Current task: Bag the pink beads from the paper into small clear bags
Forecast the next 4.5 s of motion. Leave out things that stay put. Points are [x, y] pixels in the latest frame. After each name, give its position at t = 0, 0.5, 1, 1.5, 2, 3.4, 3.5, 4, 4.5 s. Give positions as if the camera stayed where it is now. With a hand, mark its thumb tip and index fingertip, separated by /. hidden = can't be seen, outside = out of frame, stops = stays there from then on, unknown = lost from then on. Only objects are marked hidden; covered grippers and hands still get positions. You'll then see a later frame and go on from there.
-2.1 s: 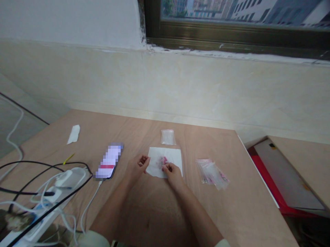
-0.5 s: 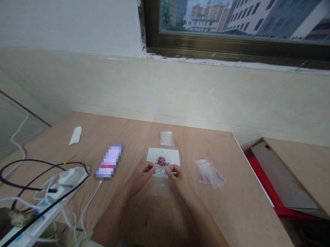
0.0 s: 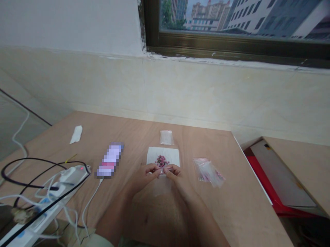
small clear zip bag: [162, 182] [164, 183] [163, 182] [169, 147] [167, 138] stops
small clear zip bag: [212, 174] [212, 174] [212, 174] [212, 174] [212, 174] [216, 177] [216, 177] [166, 189] [160, 184]
left hand: [161, 171]/[159, 178] [160, 171]/[159, 177] [157, 169]/[157, 174] [145, 168]/[146, 172] [145, 172]/[147, 175] [143, 173]/[144, 176] [144, 171]/[145, 174] [160, 182]/[164, 182] [159, 182]/[155, 186]
right hand: [166, 169]/[165, 172] [167, 169]/[166, 173] [168, 169]/[168, 173] [173, 148]/[174, 152] [186, 147]/[190, 143] unknown

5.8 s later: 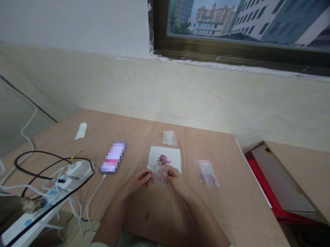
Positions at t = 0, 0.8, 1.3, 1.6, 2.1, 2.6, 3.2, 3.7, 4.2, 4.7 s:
small clear zip bag: [159, 178] [151, 165] [152, 162] [153, 161] [155, 160] [156, 159] [155, 159] [160, 167] [165, 171] [166, 175]
left hand: [152, 174]/[153, 177] [145, 164]/[140, 162] [144, 164]/[141, 161] unknown
right hand: [162, 175]/[160, 175] [159, 166]/[161, 169] [161, 165]/[162, 167] [161, 165]/[163, 167] [161, 164]/[164, 165] [162, 164]/[163, 163] [162, 164]/[164, 164] [169, 163]/[169, 165] stops

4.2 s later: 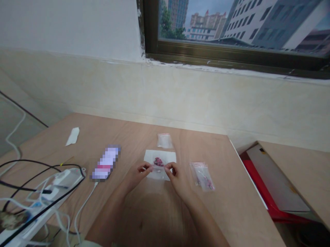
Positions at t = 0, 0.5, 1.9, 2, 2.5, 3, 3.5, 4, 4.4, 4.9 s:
small clear zip bag: [158, 178] [158, 182] [159, 183] [161, 184] [159, 174] [164, 140] stops
small clear zip bag: [204, 176] [204, 176] [204, 176] [204, 176] [204, 176] [204, 176] [202, 175] [196, 174] [165, 183] [157, 175]
left hand: [153, 169]/[153, 171] [152, 168]/[152, 172] [155, 174]/[153, 179] [155, 175]/[154, 180] [148, 169]/[149, 167] [138, 169]/[139, 169] [143, 176]/[143, 176] [152, 173]/[153, 171] [157, 185]/[160, 185] [157, 182]/[153, 186]
right hand: [166, 168]/[165, 171] [165, 168]/[164, 171] [164, 172]/[167, 177] [164, 171]/[168, 176] [165, 172]/[166, 177] [171, 140]/[174, 138] [203, 179]/[202, 179] [202, 170]/[198, 169] [166, 179]/[165, 184] [159, 178]/[160, 182]

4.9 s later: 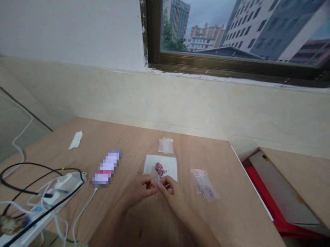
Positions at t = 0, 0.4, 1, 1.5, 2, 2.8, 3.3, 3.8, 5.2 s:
small clear zip bag: [158, 180] [156, 193] [157, 187] [153, 189] [145, 177] [149, 173] [151, 171] [152, 170] [158, 192]
left hand: [158, 188]/[153, 192] [156, 193]/[154, 198] [154, 191]/[152, 194] [149, 182]/[147, 190] [139, 177]/[139, 180] [142, 173]/[139, 176] [145, 170]/[142, 172] [148, 168]/[144, 170] [153, 179]/[153, 183]
right hand: [160, 184]/[160, 188] [158, 190]/[158, 199] [163, 189]/[159, 188] [162, 179]/[162, 178] [157, 178]/[156, 179] [159, 175]/[159, 179] unknown

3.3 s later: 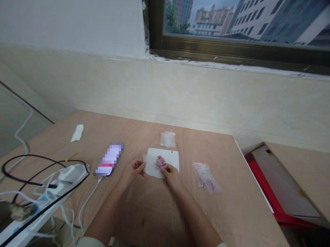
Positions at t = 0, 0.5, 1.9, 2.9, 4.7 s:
small clear zip bag: [153, 165] [154, 164] [160, 185] [162, 185] [169, 139]
left hand: [147, 163]/[144, 165] [150, 161]/[146, 164] [155, 173]/[155, 176] [156, 168]/[155, 173] [143, 172]/[145, 171]

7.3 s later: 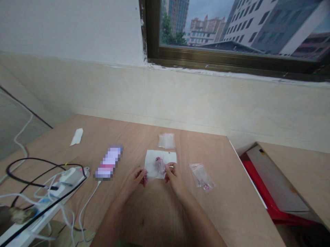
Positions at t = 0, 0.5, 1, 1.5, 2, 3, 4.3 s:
small clear zip bag: [155, 169] [149, 168] [149, 167] [151, 165] [153, 164] [162, 181] [161, 182]
left hand: [148, 171]/[147, 176] [142, 170]/[142, 171] [141, 168]/[140, 168] [144, 165]/[143, 165] [148, 162]/[146, 163] [156, 173]/[157, 177] [158, 173]/[158, 179]
right hand: [166, 167]/[166, 167] [159, 169]/[159, 172] [159, 168]/[161, 172] [159, 168]/[162, 172] [160, 167]/[162, 171] [168, 172]/[168, 171] [165, 174]/[167, 178]

